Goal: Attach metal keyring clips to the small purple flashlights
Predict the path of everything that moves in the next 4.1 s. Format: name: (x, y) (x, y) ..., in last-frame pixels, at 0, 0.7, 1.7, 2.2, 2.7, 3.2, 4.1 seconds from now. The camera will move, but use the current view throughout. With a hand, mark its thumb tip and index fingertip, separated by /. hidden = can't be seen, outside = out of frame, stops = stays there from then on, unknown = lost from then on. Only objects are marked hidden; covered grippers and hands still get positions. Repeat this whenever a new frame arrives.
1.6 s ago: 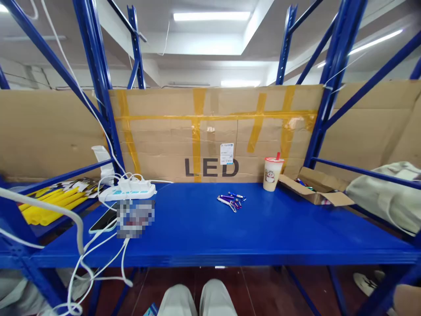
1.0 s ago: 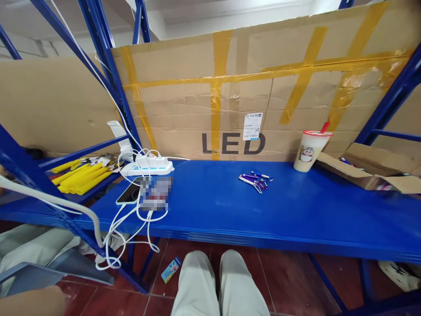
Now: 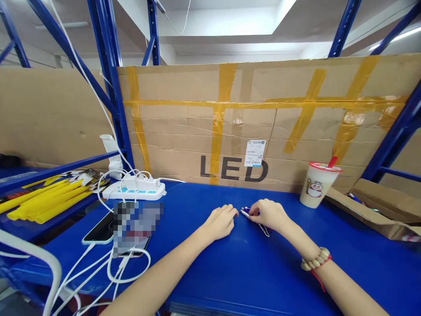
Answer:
small silver flashlight: (245, 213) (231, 217) (233, 205) (230, 206) (231, 211) (231, 207) (228, 207)
left hand: (233, 216)/(237, 216) (233, 216)/(232, 217) (234, 202)/(229, 212) (232, 205)/(230, 214) (232, 209)/(231, 215) (234, 207)/(234, 215) (241, 214)/(236, 215)
right hand: (252, 215)/(251, 216) (243, 220)/(240, 218) (241, 210)/(235, 205) (238, 211)/(232, 207) (235, 217)/(232, 215) (237, 214)/(236, 216) (239, 210)/(229, 208)

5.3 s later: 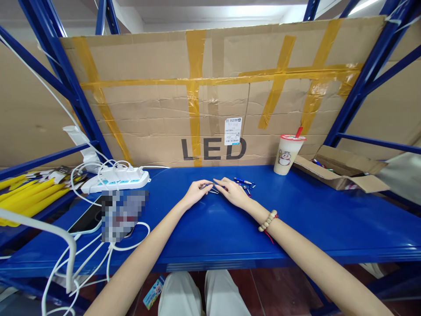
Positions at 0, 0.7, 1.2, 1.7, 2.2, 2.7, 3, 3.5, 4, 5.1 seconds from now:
small purple flashlight: hidden hidden hidden hidden (230, 185) (225, 186) (227, 170) (218, 174) (213, 185) (210, 179)
left hand: (214, 185)/(214, 184) (215, 186)/(217, 184) (206, 191)/(210, 187) (200, 186)/(204, 184) (201, 183)/(203, 180) (210, 185)/(216, 182) (209, 180)/(212, 177) (212, 183)/(214, 172) (213, 186)/(214, 185) (207, 184)/(212, 179)
right hand: (216, 185)/(212, 181) (219, 181)/(218, 183) (218, 187)/(218, 189) (218, 189)/(218, 190) (232, 177)/(231, 176) (229, 187)/(227, 186) (227, 173)/(225, 170) (218, 178)/(217, 174) (216, 184)/(212, 183) (222, 178)/(219, 180)

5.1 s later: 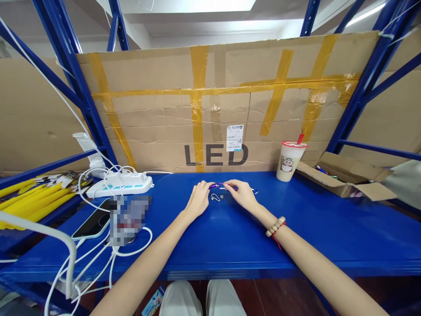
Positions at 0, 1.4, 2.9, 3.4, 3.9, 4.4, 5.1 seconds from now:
small purple flashlight: (213, 185) (217, 187) (216, 191) (205, 195) (195, 187) hidden hidden
left hand: (210, 190)/(215, 185) (216, 189)/(216, 194) (217, 192)/(219, 194) (209, 196)/(210, 193) (197, 185)/(196, 183) (199, 187)/(199, 188) (203, 185)/(205, 187)
right hand: (225, 185)/(222, 186) (220, 188)/(217, 188) (218, 187)/(217, 188) (226, 180)/(224, 182) (225, 189)/(224, 190) (221, 195)/(221, 197) (237, 191)/(239, 190)

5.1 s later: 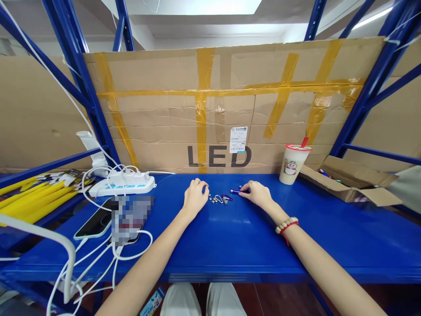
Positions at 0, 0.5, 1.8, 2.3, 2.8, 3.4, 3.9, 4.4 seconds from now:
small purple flashlight: (237, 191) (234, 177) (234, 180) (228, 192) (224, 192) (228, 204) stops
small purple flashlight: hidden hidden hidden hidden hidden (246, 189) (241, 191) (227, 187)
left hand: (206, 186)/(208, 188) (208, 185)/(211, 184) (231, 195)/(232, 195) (221, 188)/(224, 184) (223, 192)/(225, 187) (229, 208)/(232, 206) (230, 196)/(229, 189) (230, 189)/(230, 188)
right hand: (241, 193)/(242, 192) (235, 177)/(234, 182) (234, 180)/(232, 185) (232, 191)/(233, 189) (227, 192)/(225, 189) (246, 190)/(249, 190) (234, 189)/(237, 188) (227, 186)/(227, 184)

